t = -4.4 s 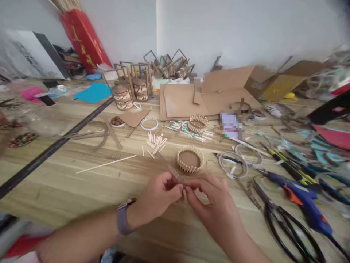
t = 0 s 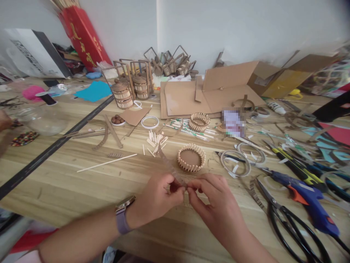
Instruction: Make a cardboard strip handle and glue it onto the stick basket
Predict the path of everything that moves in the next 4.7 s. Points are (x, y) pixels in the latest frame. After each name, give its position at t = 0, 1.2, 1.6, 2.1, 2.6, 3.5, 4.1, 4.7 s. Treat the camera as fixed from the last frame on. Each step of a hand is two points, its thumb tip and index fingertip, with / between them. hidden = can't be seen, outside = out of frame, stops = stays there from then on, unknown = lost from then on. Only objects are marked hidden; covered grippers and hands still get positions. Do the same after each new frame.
long brown cardboard strip: (171, 169) (172, 170) (174, 171) (179, 181) (175, 171) (193, 210) (272, 201) (237, 222)
round stick basket with cardboard base: (191, 159) (191, 159) (191, 159) (191, 159) (191, 159) (191, 159) (195, 158) (188, 183)
white tape backing: hidden (195, 180) (204, 192) (207, 209) (207, 187) hidden hidden hidden
left hand: (182, 189)/(180, 193) (180, 178)/(175, 180) (178, 177)/(174, 181) (184, 188)/(176, 190) (179, 175)/(174, 175) (203, 225)/(190, 224) (200, 174)/(197, 169) (182, 164)/(179, 166)
right hand: (190, 186)/(187, 190) (206, 176)/(204, 185) (250, 158)/(252, 152) (240, 159)/(234, 157) (210, 183)/(218, 200) (199, 227)/(195, 232) (314, 169)/(304, 165) (226, 183)/(223, 188)

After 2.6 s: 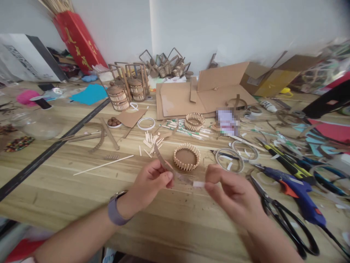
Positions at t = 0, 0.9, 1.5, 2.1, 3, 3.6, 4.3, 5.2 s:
long brown cardboard strip: (170, 170) (185, 206) (258, 193) (228, 216) (219, 219) (209, 217) (198, 180) (195, 186)
round stick basket with cardboard base: (186, 157) (186, 157) (190, 157) (181, 180) (184, 190) (182, 193) (182, 193) (184, 195)
left hand: (173, 174)/(169, 174) (193, 218)/(183, 219) (195, 173)/(192, 167) (176, 163)/(173, 165) (187, 176)/(178, 179) (191, 188)/(183, 190) (187, 185)/(180, 189) (192, 181)/(176, 191)
right hand: (203, 180)/(211, 196) (192, 223)/(188, 227) (293, 161)/(286, 159) (217, 179)/(215, 184) (203, 189)/(207, 193) (190, 187)/(195, 192) (199, 184)/(208, 195) (194, 190)/(205, 203)

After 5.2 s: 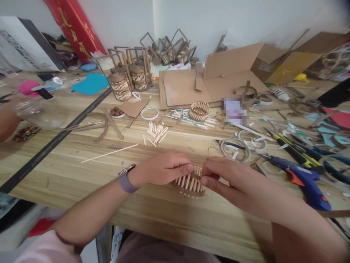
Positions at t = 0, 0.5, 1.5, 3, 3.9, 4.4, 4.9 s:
round stick basket with cardboard base: (190, 181) (190, 181) (190, 178) (193, 178) (193, 166) (195, 167) (194, 164)
left hand: (199, 168)/(182, 177) (200, 173)/(187, 181) (201, 180)/(184, 183) (198, 183)/(188, 184) (202, 170)/(193, 175) (202, 170)/(192, 178) (200, 169)/(190, 178)
right hand: (200, 177)/(211, 189) (200, 177)/(210, 188) (204, 163)/(214, 183) (209, 171)/(201, 177) (203, 169)/(197, 165) (212, 165)/(200, 163) (211, 165)/(203, 168)

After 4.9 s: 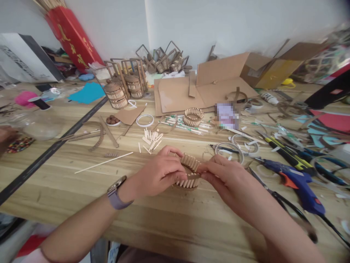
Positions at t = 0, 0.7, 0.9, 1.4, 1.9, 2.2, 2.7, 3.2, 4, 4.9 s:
long brown cardboard strip: (193, 176) (195, 174) (195, 176) (192, 178) (191, 180) (189, 180) (196, 176) (194, 182) (190, 182) (190, 185)
left hand: (190, 177)/(183, 185) (185, 174)/(181, 180) (185, 177)/(181, 182) (185, 179)/(182, 181) (192, 185)/(183, 187) (192, 184)/(187, 184) (185, 178)/(180, 181) (187, 189)/(181, 189) (193, 190)/(186, 194) (193, 194)/(192, 192)
right hand: (203, 171)/(196, 175) (207, 171)/(197, 165) (206, 171)/(195, 165) (202, 172)/(196, 178) (199, 175)/(193, 182) (195, 175)/(190, 183) (204, 175)/(196, 167) (204, 175)/(189, 170) (196, 180)/(190, 186) (194, 181)/(194, 189)

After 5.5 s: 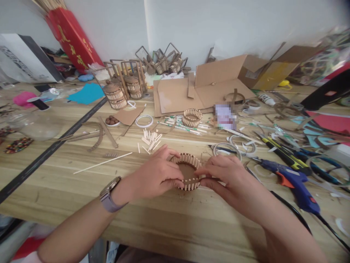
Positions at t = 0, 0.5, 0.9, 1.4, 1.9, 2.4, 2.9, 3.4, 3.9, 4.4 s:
long brown cardboard strip: (191, 181) (191, 183) (188, 177) (187, 177) (191, 173) (188, 170) (185, 170) (188, 165) (187, 167) hidden
round stick basket with cardboard base: (187, 172) (188, 173) (183, 171) (178, 164) (180, 163) (178, 163) (177, 161) stops
left hand: (186, 184)/(181, 191) (182, 183)/(180, 190) (191, 185)/(187, 182) (186, 176)/(184, 178) (191, 179)/(186, 179) (187, 178)/(186, 177) (186, 178)/(183, 172) (185, 174)/(184, 175) (185, 176)/(181, 178) (181, 171)/(180, 171)
right hand: (202, 177)/(195, 177) (199, 178)/(199, 184) (195, 177)/(193, 177) (192, 181)/(192, 186) (193, 174)/(195, 179) (192, 170)/(186, 169) (187, 168)/(184, 170) (197, 165)/(190, 159) (192, 162)/(184, 162) (187, 166)/(184, 170)

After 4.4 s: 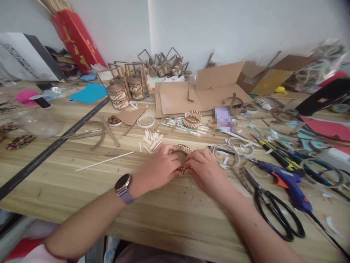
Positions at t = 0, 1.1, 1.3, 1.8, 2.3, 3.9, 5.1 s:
round stick basket with cardboard base: (180, 159) (181, 155) (182, 150) stops
large black scissors: (265, 197) (265, 197) (265, 197) (265, 197) (286, 209) (298, 236) (223, 167)
striped cardboard strip: (245, 182) (245, 182) (245, 182) (245, 182) (251, 185) (301, 195) (271, 187)
left hand: (182, 170)/(180, 170) (183, 164)/(182, 168) (185, 159)/(185, 161) (197, 179)/(204, 173) (248, 165)/(248, 167) (245, 181)/(246, 175) (209, 171)/(204, 175)
right hand: (187, 165)/(184, 169) (188, 165)/(184, 165) (198, 157)/(192, 152) (271, 190)/(274, 192) (276, 211)/(265, 197) (285, 228)/(243, 214) (205, 172)/(208, 161)

